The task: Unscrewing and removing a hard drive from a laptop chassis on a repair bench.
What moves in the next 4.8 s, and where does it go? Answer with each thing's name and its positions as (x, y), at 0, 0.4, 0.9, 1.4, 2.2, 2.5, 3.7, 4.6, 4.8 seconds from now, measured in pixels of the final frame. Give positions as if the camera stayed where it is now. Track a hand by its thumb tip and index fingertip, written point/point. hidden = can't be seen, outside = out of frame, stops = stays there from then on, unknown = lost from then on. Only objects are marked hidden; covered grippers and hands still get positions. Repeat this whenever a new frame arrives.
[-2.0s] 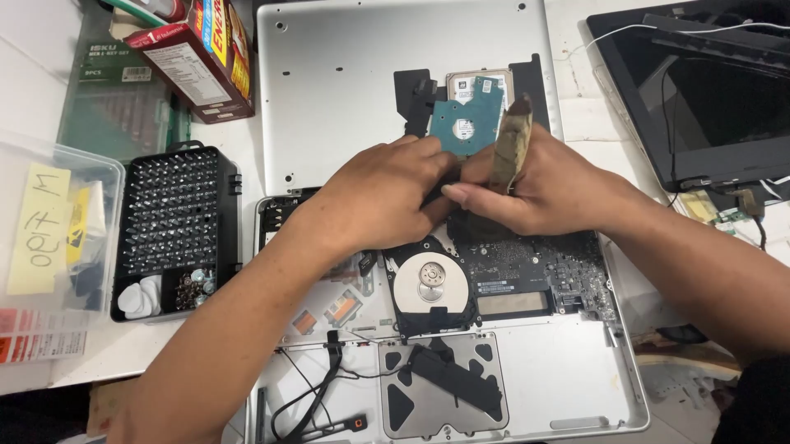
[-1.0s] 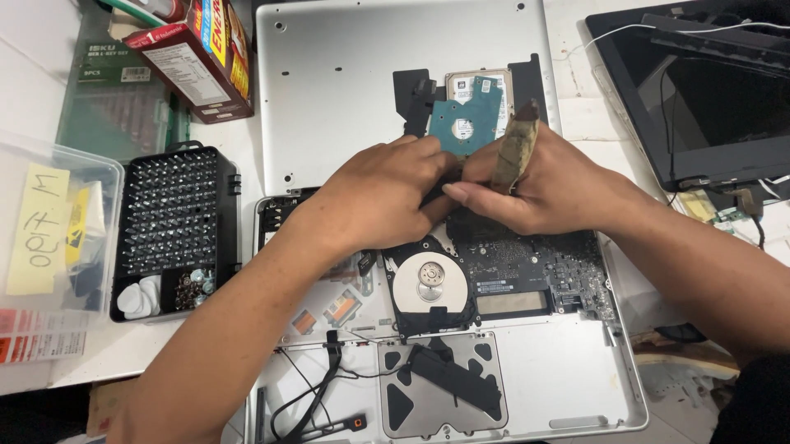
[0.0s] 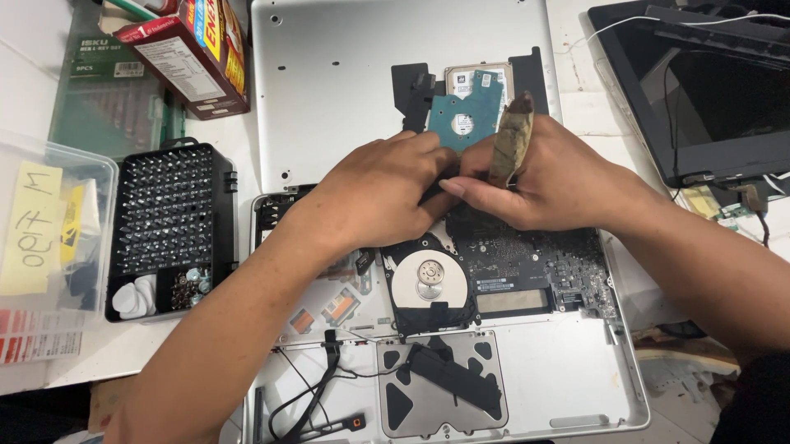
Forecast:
left hand: (443, 203)/(447, 170) (456, 199)/(443, 184) (454, 202)/(444, 184) (455, 200)/(449, 182) (456, 201)/(448, 182) (455, 200)/(446, 184) stops
right hand: (452, 176)/(477, 199) (449, 187)/(477, 199) (449, 192)/(498, 199) (450, 189)/(494, 199) (452, 187)/(495, 203) (452, 187)/(496, 199) (452, 191)/(492, 201) stops

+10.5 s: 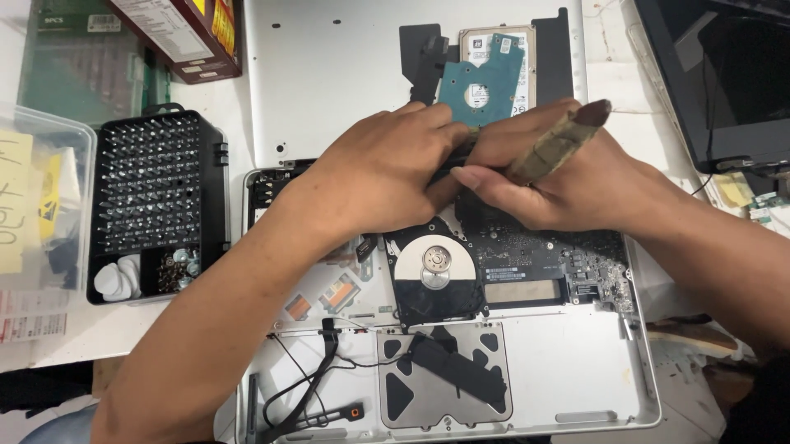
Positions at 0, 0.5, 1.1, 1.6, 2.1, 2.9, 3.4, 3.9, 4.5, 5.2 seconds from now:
tool with tape-wrapped handle: (552, 148) (563, 142) (553, 142) (555, 131) (549, 130) (552, 125) (548, 124) (547, 124) (547, 124) (543, 141)
right hand: (462, 177)/(508, 191) (462, 176)/(489, 194) (460, 176)/(491, 192) (465, 165)/(518, 188) (466, 167)/(529, 187) (466, 162)/(532, 183) (465, 163)/(528, 183) (465, 163)/(529, 183) (465, 166)/(525, 184) (464, 180)/(506, 195)

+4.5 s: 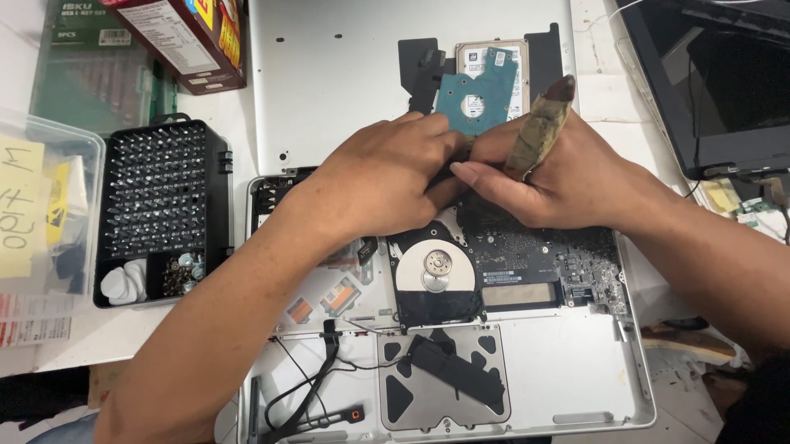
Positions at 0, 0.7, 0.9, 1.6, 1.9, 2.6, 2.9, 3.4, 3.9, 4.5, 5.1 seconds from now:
tool with tape-wrapped handle: (538, 132) (535, 148) (536, 150) (547, 143) (544, 136) (539, 120) (548, 130) (536, 153) (531, 154) (539, 133) (541, 120)
right hand: (461, 172)/(519, 190) (460, 186)/(500, 200) (460, 187)/(498, 200) (462, 173)/(495, 194) (462, 165)/(512, 187) (471, 159)/(515, 191) (464, 170)/(515, 192) (463, 197)/(511, 209) (463, 199)/(505, 212) (466, 176)/(517, 195) (468, 165)/(519, 188)

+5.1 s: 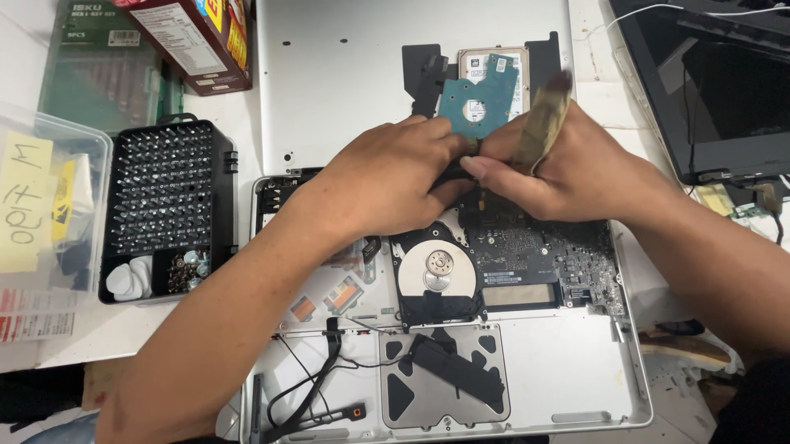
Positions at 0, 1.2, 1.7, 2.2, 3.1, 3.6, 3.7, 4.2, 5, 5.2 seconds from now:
tool with tape-wrapped handle: (542, 125) (534, 116) (536, 119) (536, 118) (533, 113) (532, 125) (535, 127) (538, 132) (528, 143) (525, 148)
left hand: (467, 189)/(459, 162) (467, 190)/(455, 165) (465, 190)/(453, 167) (465, 191)/(459, 168) (465, 189)/(450, 175) stops
right hand: (470, 168)/(520, 191) (468, 166)/(510, 190) (469, 163)/(516, 185) (468, 168)/(511, 186) (464, 178)/(500, 194) (461, 172)/(494, 189) (460, 177)/(491, 193) (467, 205)/(502, 216) (457, 195)/(497, 206) (458, 201)/(478, 208)

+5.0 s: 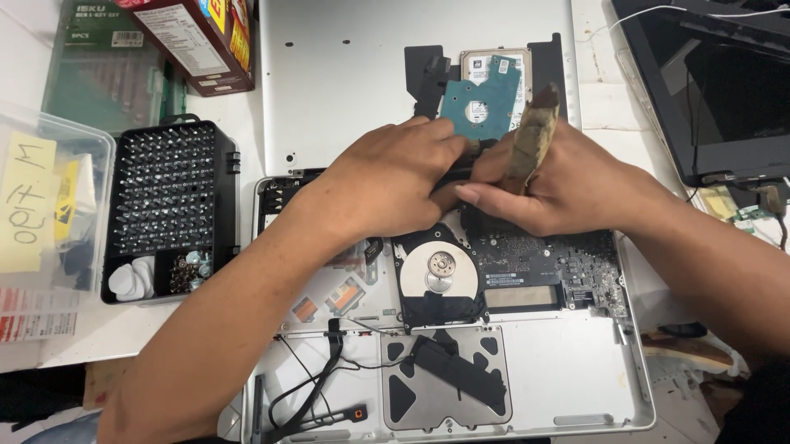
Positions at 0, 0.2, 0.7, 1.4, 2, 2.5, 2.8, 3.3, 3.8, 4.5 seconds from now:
right hand: (460, 196)/(499, 207) (461, 202)/(480, 209) (461, 196)/(504, 207) (462, 194)/(497, 204) stops

